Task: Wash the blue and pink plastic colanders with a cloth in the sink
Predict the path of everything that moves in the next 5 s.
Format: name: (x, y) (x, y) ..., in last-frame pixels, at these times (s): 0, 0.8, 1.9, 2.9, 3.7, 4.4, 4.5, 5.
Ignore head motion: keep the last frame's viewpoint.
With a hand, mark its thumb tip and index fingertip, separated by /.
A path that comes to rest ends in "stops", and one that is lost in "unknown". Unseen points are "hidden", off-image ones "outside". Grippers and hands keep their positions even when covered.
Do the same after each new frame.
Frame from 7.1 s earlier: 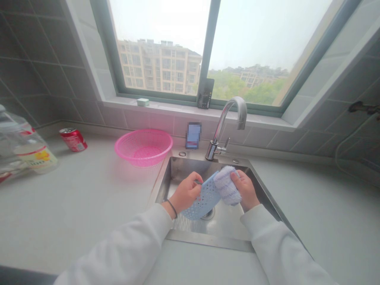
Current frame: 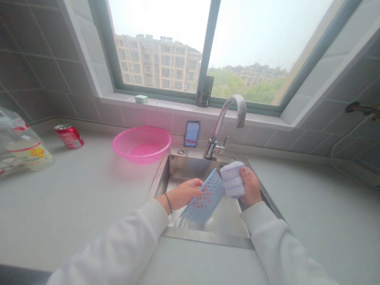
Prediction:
blue plastic colander: (206, 199) (200, 201) (203, 196) (207, 199) (202, 195) (199, 194) (196, 195) (199, 190)
white and lilac striped cloth: hidden (223, 184) (229, 182) (233, 178) (225, 181) (220, 183) (211, 192) (221, 179)
left hand: (203, 198)/(205, 189) (207, 189)/(208, 186) (206, 191)/(211, 185) (206, 188)/(211, 185) (205, 184)/(209, 182) (204, 181)/(208, 178) stops

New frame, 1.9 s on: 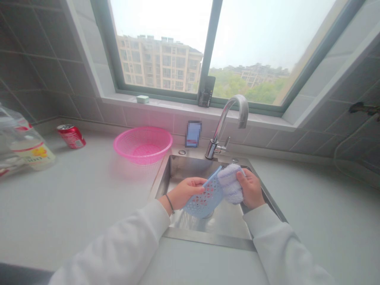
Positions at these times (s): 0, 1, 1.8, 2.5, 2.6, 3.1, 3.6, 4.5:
blue plastic colander: (205, 197) (209, 200) (203, 196) (201, 195) (197, 196) (201, 191) (199, 191) (191, 196)
white and lilac striped cloth: (231, 183) (235, 179) (227, 182) (221, 184) (212, 192) (223, 179) (220, 184) (208, 188)
left hand: (207, 191)/(213, 186) (207, 189)/(213, 186) (206, 185)/(211, 182) (205, 182)/(210, 179) (205, 180)/(210, 177) (205, 181)/(209, 178) (206, 182)/(209, 180) (197, 178)/(199, 185)
right hand: (237, 171)/(233, 174) (238, 169)/(237, 172) (230, 172)/(228, 175) (226, 176)/(224, 176) (216, 183)/(215, 182) (227, 172)/(227, 172) (224, 188)/(220, 175) (212, 191)/(209, 183)

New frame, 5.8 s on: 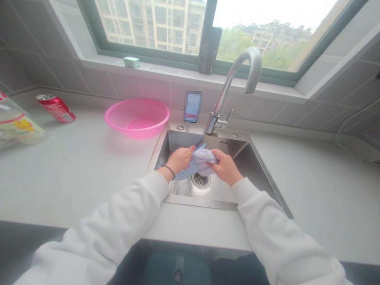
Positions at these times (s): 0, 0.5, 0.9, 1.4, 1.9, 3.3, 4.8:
white and lilac striped cloth: (204, 161) (213, 156) (203, 164) (202, 164) (203, 165) (214, 157) (214, 156)
right hand: (208, 163)/(205, 157) (215, 157)/(214, 152) (207, 164)/(204, 159) (207, 164)/(205, 161) (208, 164)/(206, 161) (215, 159)/(213, 155) (217, 156)/(215, 152)

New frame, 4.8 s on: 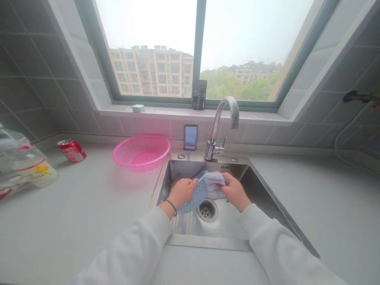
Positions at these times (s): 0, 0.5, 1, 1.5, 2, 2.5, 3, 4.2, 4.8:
white and lilac striped cloth: (215, 184) (215, 185) (214, 185) (215, 184) (209, 190) stops
right hand: (217, 185)/(216, 180) (217, 184)/(216, 179) (216, 187)/(213, 181) (216, 185)/(214, 180) (212, 191)/(209, 186) (216, 187)/(213, 182) stops

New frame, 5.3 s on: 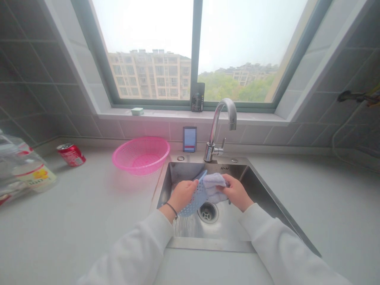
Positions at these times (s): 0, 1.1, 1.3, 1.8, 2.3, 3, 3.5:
blue plastic colander: (197, 198) (202, 195) (208, 188) (205, 189) (203, 190) (203, 194) (206, 193)
white and lilac striped cloth: (214, 187) (216, 188) (230, 177) (230, 177) (230, 178) (229, 180) (235, 178)
left hand: (198, 179)/(193, 194) (202, 186)/(199, 190) (201, 186)/(202, 188) (197, 181)/(195, 189) (198, 180)/(191, 191) stops
right hand: (216, 187)/(214, 181) (220, 185)/(217, 178) (231, 175)/(230, 170) (231, 176)/(230, 172) unknown

